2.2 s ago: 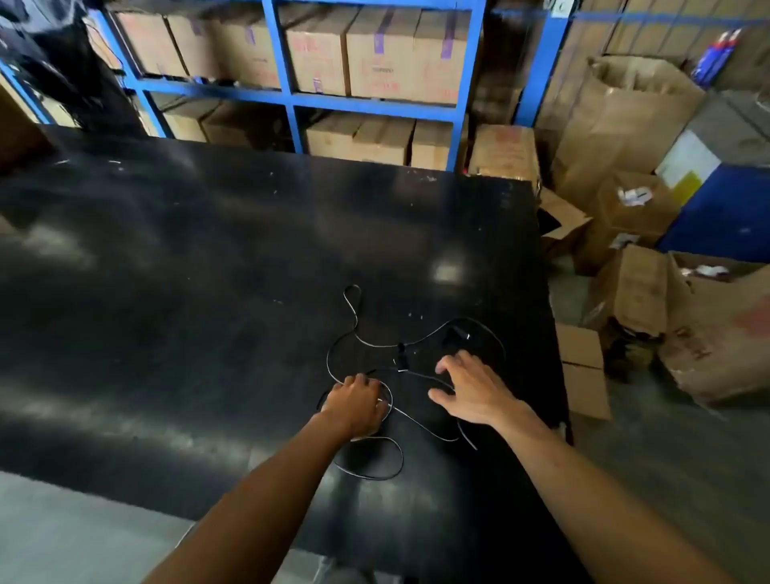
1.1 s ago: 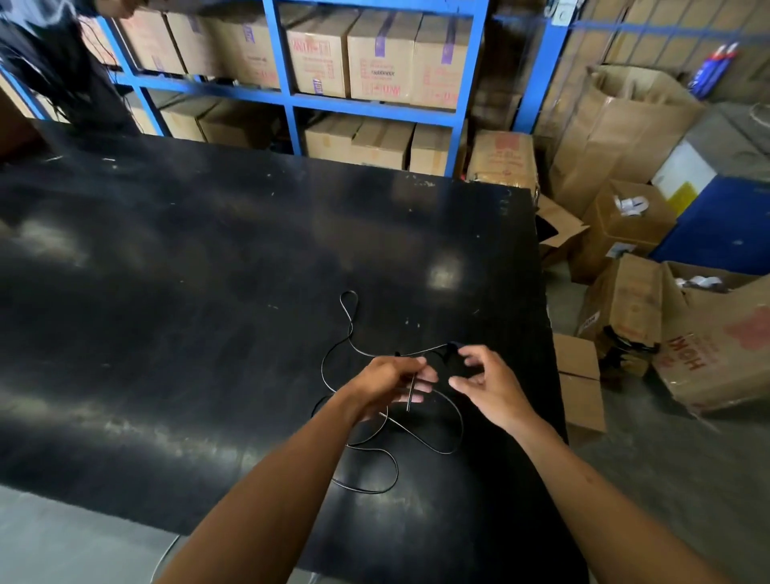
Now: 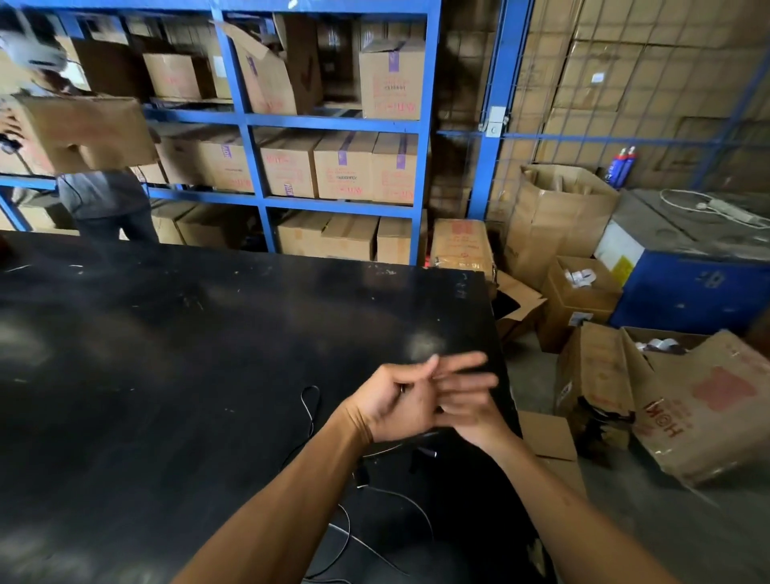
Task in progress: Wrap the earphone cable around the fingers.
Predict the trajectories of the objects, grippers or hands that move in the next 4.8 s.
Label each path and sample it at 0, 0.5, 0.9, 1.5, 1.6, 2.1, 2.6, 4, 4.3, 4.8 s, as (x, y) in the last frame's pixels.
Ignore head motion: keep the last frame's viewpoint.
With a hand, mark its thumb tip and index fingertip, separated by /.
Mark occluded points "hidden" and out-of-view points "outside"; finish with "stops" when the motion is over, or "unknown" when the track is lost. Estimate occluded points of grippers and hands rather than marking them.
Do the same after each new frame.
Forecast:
black earphone cable: (355, 464) (350, 459) (362, 429) (385, 426) (390, 421) (394, 406) (385, 367) (389, 355) (375, 275) (308, 302)
left hand: (445, 360)/(479, 362) (313, 308)/(338, 298) (371, 347)/(395, 341) (337, 260)/(379, 245) (308, 246)/(344, 230) (239, 261)/(265, 250) (367, 340)/(401, 345) (367, 311)/(406, 314) (344, 238)/(386, 226) (283, 262)/(320, 264)
right hand: (426, 400)/(424, 404) (425, 393)/(431, 405) (403, 312)/(406, 321) (399, 336)/(390, 373) (402, 345)/(395, 386) (424, 349)/(425, 384) (421, 256)/(419, 253) (425, 234)/(426, 241) (387, 319)/(382, 333) (407, 314)/(413, 340)

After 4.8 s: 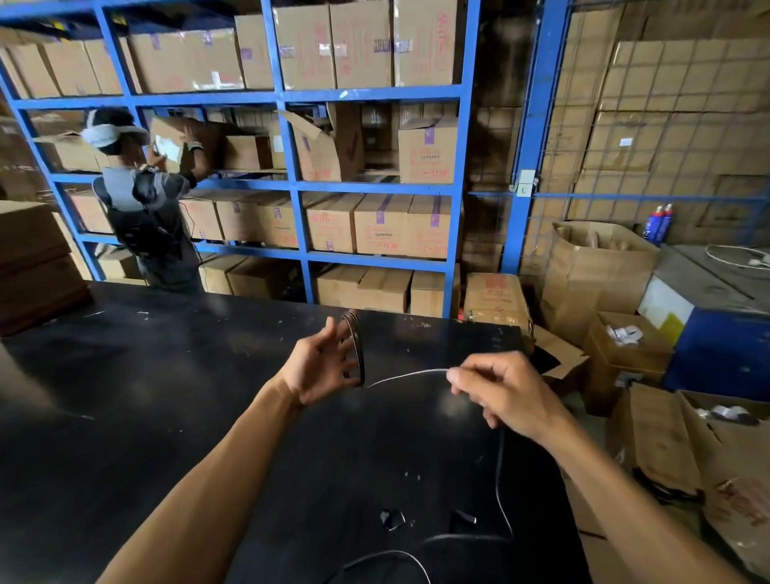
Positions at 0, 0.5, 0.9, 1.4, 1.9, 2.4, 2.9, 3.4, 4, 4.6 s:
black earphone cable: (359, 355) (431, 418) (387, 323) (367, 398) (428, 417) (361, 348) (422, 421) (408, 334) (372, 389) (424, 380)
left hand: (336, 318)/(368, 320) (417, 383)/(453, 393) (357, 295)/(396, 285) (360, 358)/(378, 362) (404, 379)/(448, 374) (337, 316)/(365, 315) (406, 387)/(437, 391) (377, 304)/(420, 292) (352, 355)/(380, 354) (396, 346)/(448, 343)
right hand: (450, 370)/(456, 395) (461, 272)/(456, 282) (408, 400)/(405, 422) (463, 315)/(465, 334) (442, 296)/(443, 306) (420, 412)/(417, 429) (443, 305)/(443, 315) (411, 398)/(403, 415) (465, 311)/(462, 333) (417, 352)/(413, 372)

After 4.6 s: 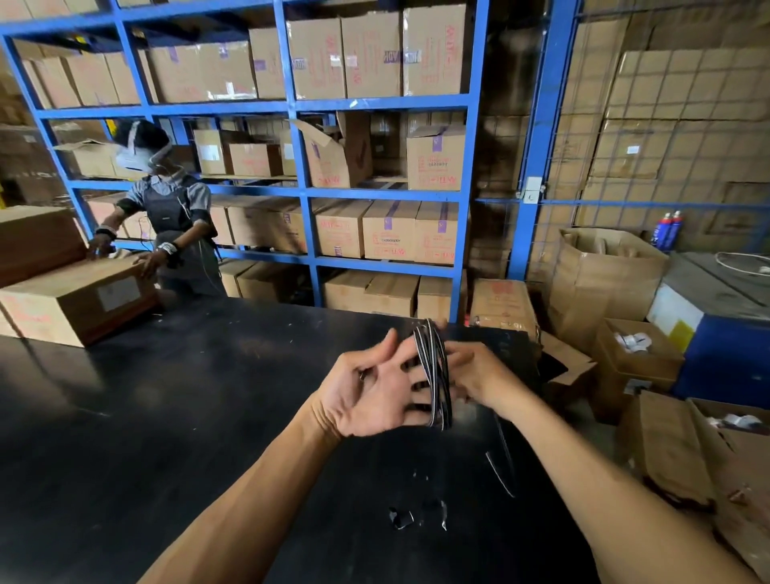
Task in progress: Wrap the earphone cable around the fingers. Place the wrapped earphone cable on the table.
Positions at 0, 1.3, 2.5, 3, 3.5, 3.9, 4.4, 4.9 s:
black earphone cable: (434, 376) (406, 382) (388, 378) (404, 387) (421, 380) (424, 394) (434, 405) (439, 406)
left hand: (409, 342)/(459, 339) (387, 336)/(438, 351) (359, 338)/(362, 367) (384, 351)/(383, 386) (395, 357)/(395, 397) (395, 349)/(420, 381) (404, 363)/(431, 405) (432, 370)/(440, 386)
right hand: (427, 350)/(424, 369) (422, 359)/(407, 368) (408, 390)/(415, 365) (427, 384)/(425, 402) (448, 364)/(433, 368) (450, 366)/(437, 360) (458, 362)/(444, 377) (459, 366)/(440, 366)

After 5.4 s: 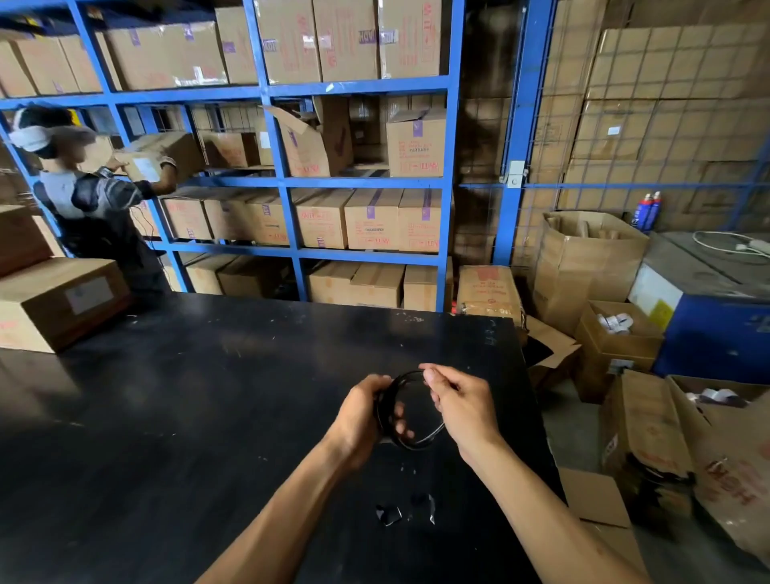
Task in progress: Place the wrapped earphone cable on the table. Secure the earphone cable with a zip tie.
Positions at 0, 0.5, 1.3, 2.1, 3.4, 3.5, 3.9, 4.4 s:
black earphone cable: (411, 409) (403, 429) (381, 439) (349, 486) (367, 481) (370, 484) (368, 487) (369, 478)
black and white cable tie: (389, 514) (389, 514) (389, 514) (389, 514) (372, 446) (367, 438) (369, 439) (385, 439)
left hand: (389, 378)/(406, 389) (382, 389)/(392, 408) (367, 404)/(375, 422) (340, 450)/(340, 464) (359, 442)/(358, 459) (359, 445)/(358, 461) (361, 446)/(357, 461) (376, 442)/(372, 459)
right hand: (428, 373)/(420, 365) (419, 395)/(412, 382) (394, 418)/(397, 398) (427, 476)/(423, 468) (384, 457)/(378, 467) (384, 457)/(380, 469) (382, 455)/(377, 461) (388, 451)/(388, 447)

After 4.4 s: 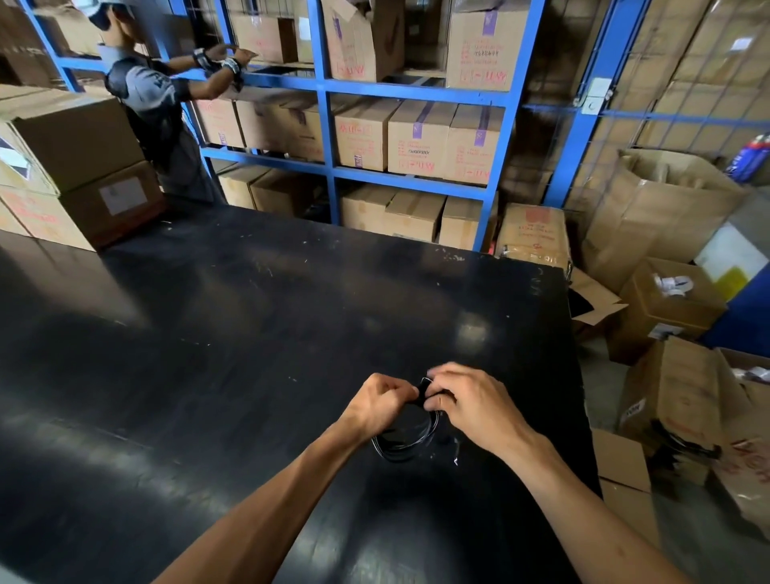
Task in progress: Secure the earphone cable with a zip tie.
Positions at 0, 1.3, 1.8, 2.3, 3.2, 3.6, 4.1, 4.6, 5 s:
black earphone cable: (405, 425) (422, 395) (413, 419) (416, 418) (418, 450) (427, 456) (422, 465) stops
black and white cable tie: (425, 388) (402, 424) (416, 459) (416, 454) (412, 481) (418, 492) (415, 504) (411, 507) (418, 509)
black and white cable tie: (455, 449) (455, 449) (455, 449) (455, 449) (451, 437) (458, 421) (438, 434) (428, 429) (430, 427)
left hand: (415, 390)/(411, 408) (388, 360)/(397, 386) (401, 390)/(412, 365) (403, 388)/(417, 393) (410, 423)/(423, 427) (420, 427)/(429, 417) (417, 428)/(432, 431) (415, 430)/(424, 442) (419, 432)/(420, 447)
right hand: (427, 401)/(428, 396) (447, 376)/(439, 393) (427, 383)/(418, 378) (433, 391)/(428, 387) (457, 429)/(457, 435) (461, 421)/(459, 421) (451, 427)/(438, 437) (437, 446)/(432, 420) (430, 452)/(431, 409)

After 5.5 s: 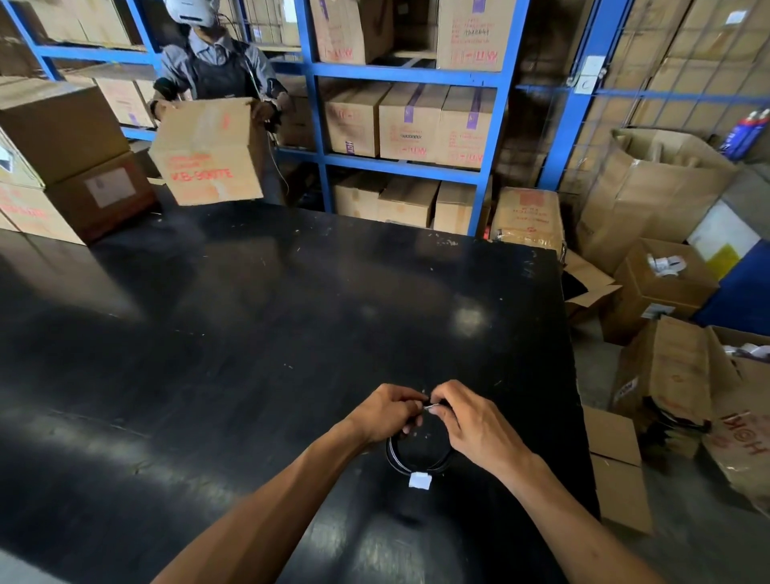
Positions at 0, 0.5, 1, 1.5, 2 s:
black earphone cable: (420, 440) (419, 435) (424, 433) (443, 440) (445, 441)
black and white cable tie: (420, 479) (403, 469) (398, 459) (413, 436) (416, 437)
black and white cable tie: (430, 406) (435, 400) (455, 415) (476, 435) (474, 442)
left hand: (414, 405)/(429, 410) (412, 404)/(424, 404) (430, 400)/(423, 406) (426, 445)/(415, 450) (428, 440)/(410, 430)
right hand: (430, 407)/(437, 405) (440, 396)/(440, 386) (447, 418)/(446, 417) (471, 440)/(473, 449) (474, 445)/(472, 444)

